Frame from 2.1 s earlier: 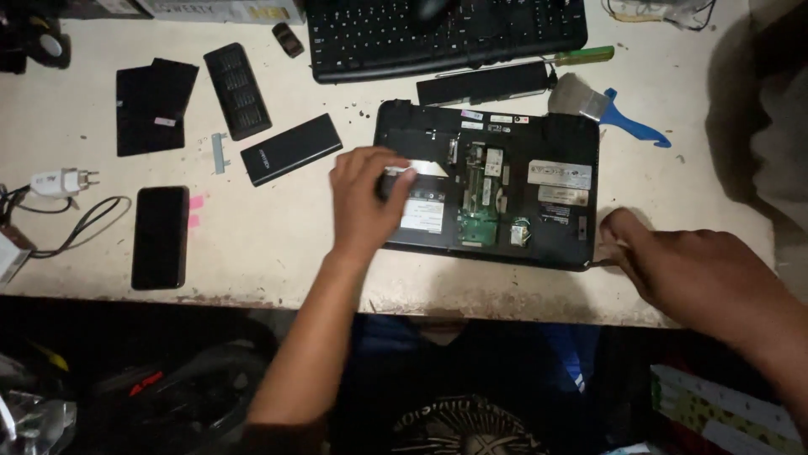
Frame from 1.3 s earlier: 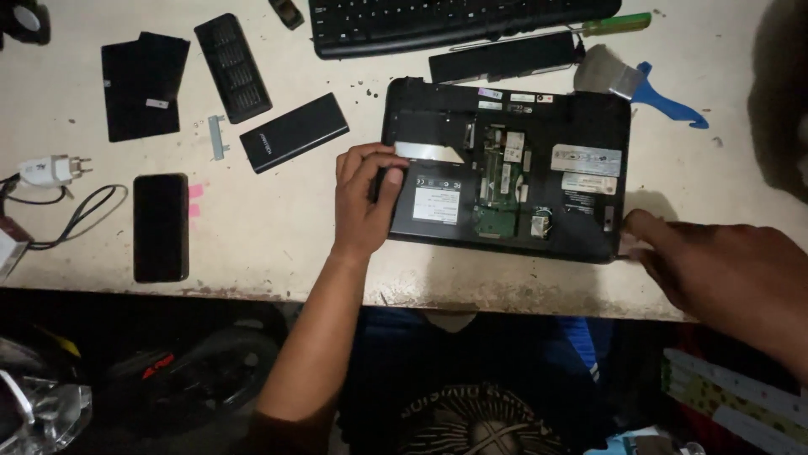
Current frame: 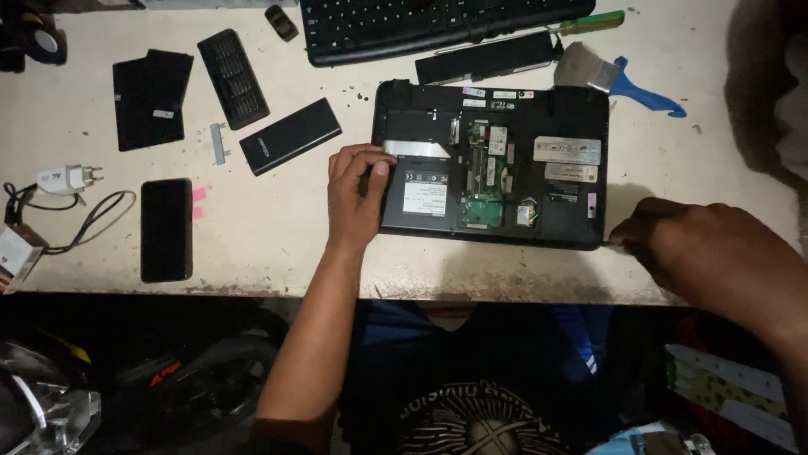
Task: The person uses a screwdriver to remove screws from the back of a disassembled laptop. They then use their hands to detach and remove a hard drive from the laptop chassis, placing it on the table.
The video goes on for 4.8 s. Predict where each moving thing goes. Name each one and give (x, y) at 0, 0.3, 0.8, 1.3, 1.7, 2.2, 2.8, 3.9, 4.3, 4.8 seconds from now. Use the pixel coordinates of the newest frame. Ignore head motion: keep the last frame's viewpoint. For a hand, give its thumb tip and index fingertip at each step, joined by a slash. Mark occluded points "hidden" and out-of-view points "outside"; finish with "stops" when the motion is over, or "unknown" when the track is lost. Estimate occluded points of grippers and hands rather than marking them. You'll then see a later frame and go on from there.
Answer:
silver precision screwdriver: (612, 243) (625, 237) (581, 208) (545, 204) (542, 203) (536, 205) (504, 188) (544, 157) (527, 188) (489, 235)
left hand: (382, 163)/(394, 162) (384, 163)/(395, 161) (458, 207)/(458, 183) (482, 197)/(485, 192) (476, 186)/(478, 176) (480, 190)/(479, 180) (473, 182)/(475, 173) (355, 137)/(344, 107) (430, 234)/(410, 173) (433, 233)/(426, 194)
right hand: (655, 263)/(648, 247) (649, 247)/(629, 233) (573, 219)/(568, 197) (538, 215)/(537, 200) (536, 213)/(537, 198) (527, 213)/(525, 196) (517, 205)/(490, 182) (557, 170)/(536, 141) (525, 195)/(519, 180) (498, 244)/(491, 232)

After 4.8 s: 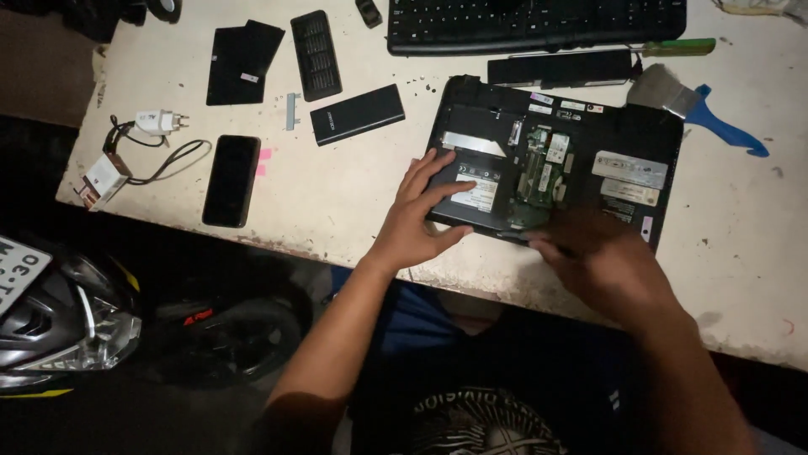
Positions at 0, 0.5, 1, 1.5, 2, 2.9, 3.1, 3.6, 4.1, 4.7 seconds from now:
silver precision screwdriver: (528, 236) (510, 233) hidden hidden hidden hidden hidden hidden hidden hidden
left hand: (472, 226)/(472, 186) (469, 212)/(477, 206) (488, 223)/(493, 215) (488, 229)/(487, 227) (500, 228)/(492, 226) (496, 218)/(493, 232) (503, 246)/(514, 227) (507, 233)/(501, 222) (496, 232)/(500, 228) (503, 240)/(494, 194)
right hand: (536, 246)/(531, 234) (519, 248)/(518, 239) (535, 230)/(516, 230) (485, 218)/(482, 225) (498, 225)/(494, 213) (490, 221)/(488, 192) (515, 260)/(489, 233) (508, 246)/(489, 215) (487, 235)/(491, 214) (493, 239)/(493, 206)

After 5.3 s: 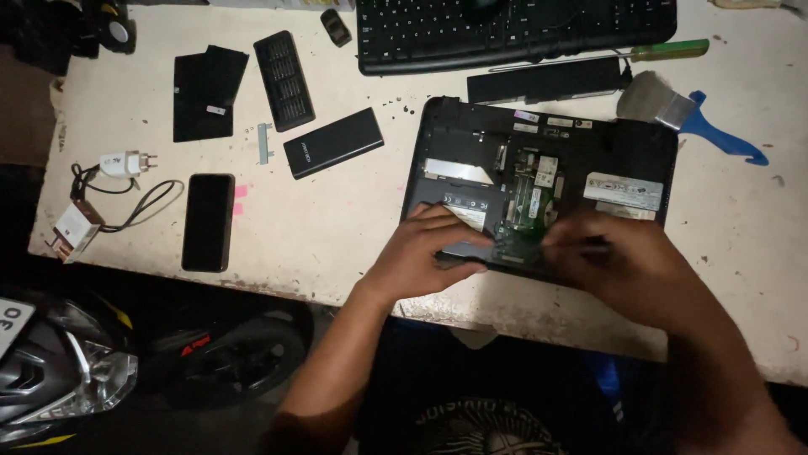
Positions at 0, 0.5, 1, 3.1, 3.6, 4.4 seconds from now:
silver precision screwdriver: (574, 248) (549, 258) (551, 253) (477, 251) (494, 260) (563, 245)
left hand: (486, 269)/(490, 246) (484, 254)/(486, 245) (485, 255)/(487, 252) (493, 261)/(494, 251) (468, 240)/(481, 213) (470, 236)/(481, 225)
right hand: (552, 260)/(544, 246) (548, 264)/(546, 255) (540, 265)/(570, 250) (487, 270)/(491, 241) (498, 272)/(496, 242) (568, 252)/(569, 240)

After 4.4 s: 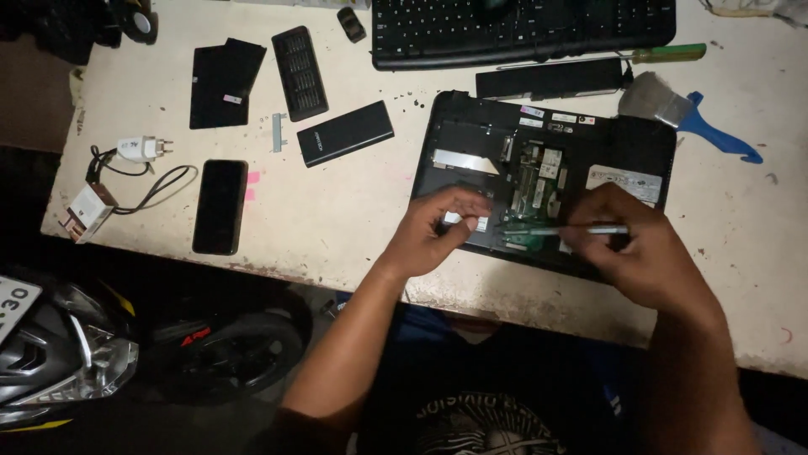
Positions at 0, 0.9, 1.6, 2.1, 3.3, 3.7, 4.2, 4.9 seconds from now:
silver precision screwdriver: (566, 230) (573, 230) (603, 218) (618, 205) (551, 232) (458, 236) hidden hidden
black laptop: (543, 187) (543, 187) (543, 187) (543, 187) (581, 198) stops
left hand: (476, 220)/(487, 209) (503, 218)/(506, 211) (355, 87)/(369, 82) (401, 149)/(403, 128) (431, 175)/(452, 152) (428, 173)/(452, 154) (427, 172)/(450, 156) (438, 232)/(433, 231)
right hand: (571, 236)/(571, 225) (585, 236)/(590, 232) (609, 221)/(617, 221) (634, 218)/(645, 215) (562, 239)/(554, 236) (471, 229)/(468, 225) (440, 232)/(446, 237) (438, 232)/(420, 220)

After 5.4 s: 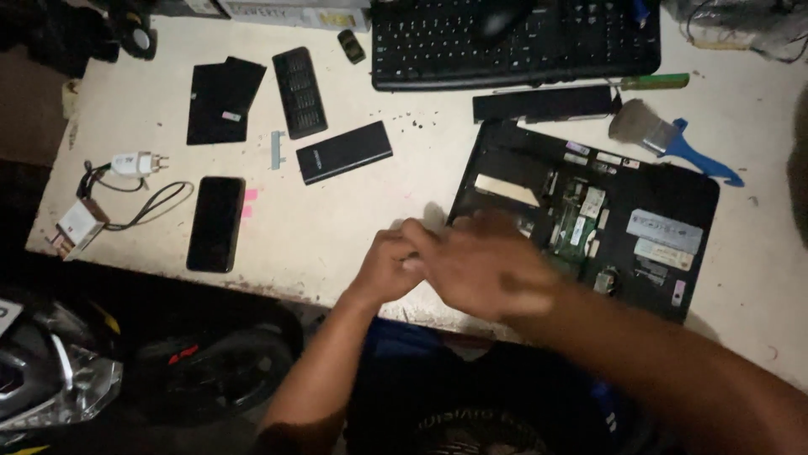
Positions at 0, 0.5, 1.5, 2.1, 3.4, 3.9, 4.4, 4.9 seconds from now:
silver precision screwdriver: hidden hidden hidden hidden (499, 223) (514, 231) (472, 244) hidden
left hand: (436, 256)/(429, 260) (444, 262)/(430, 263) (437, 243)/(432, 252) (443, 242)/(439, 253) (439, 236)/(453, 226) (443, 226)/(449, 219) (439, 223)/(445, 222) (430, 218)/(434, 219)
right hand: (423, 265)/(425, 248) (421, 252)/(413, 235) (422, 237)/(401, 223) (441, 256)/(421, 230) (523, 228)/(511, 203) (523, 233)/(531, 211) (476, 259)/(473, 241) (427, 205)/(460, 244)

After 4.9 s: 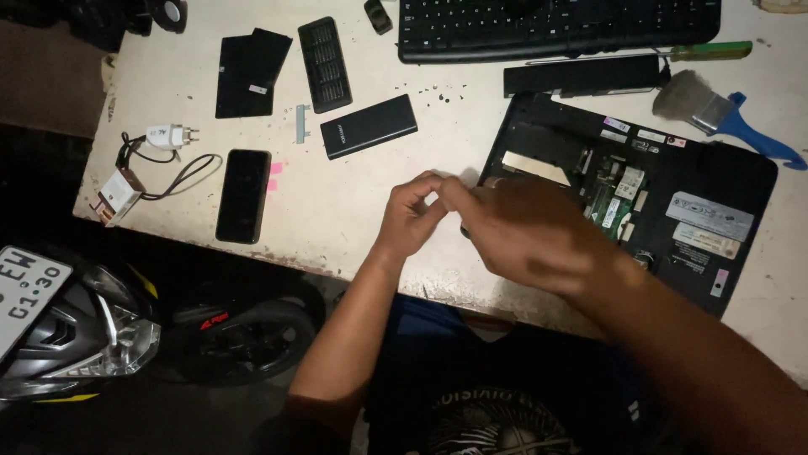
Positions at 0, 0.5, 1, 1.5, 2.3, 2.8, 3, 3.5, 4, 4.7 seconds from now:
silver precision screwdriver: hidden hidden hidden hidden hidden hidden (478, 220) (511, 203) (685, 196) (701, 212)
left hand: (454, 196)/(458, 196) (453, 203)/(464, 189) (460, 195)/(459, 203) (460, 199)/(462, 207) (480, 229)/(474, 223) (449, 210)/(465, 208) (453, 210)/(472, 203) (473, 223)/(474, 211) (454, 179)/(452, 171) (458, 117)/(461, 106)
right hand: (451, 182)/(484, 224) (448, 227)/(447, 224) (467, 223)/(451, 210) (471, 221)/(452, 209) (465, 229)/(457, 210) (490, 231)/(475, 212) (498, 228)/(483, 209) (526, 210)/(528, 196) (706, 204)/(739, 198) (747, 219)/(752, 223)

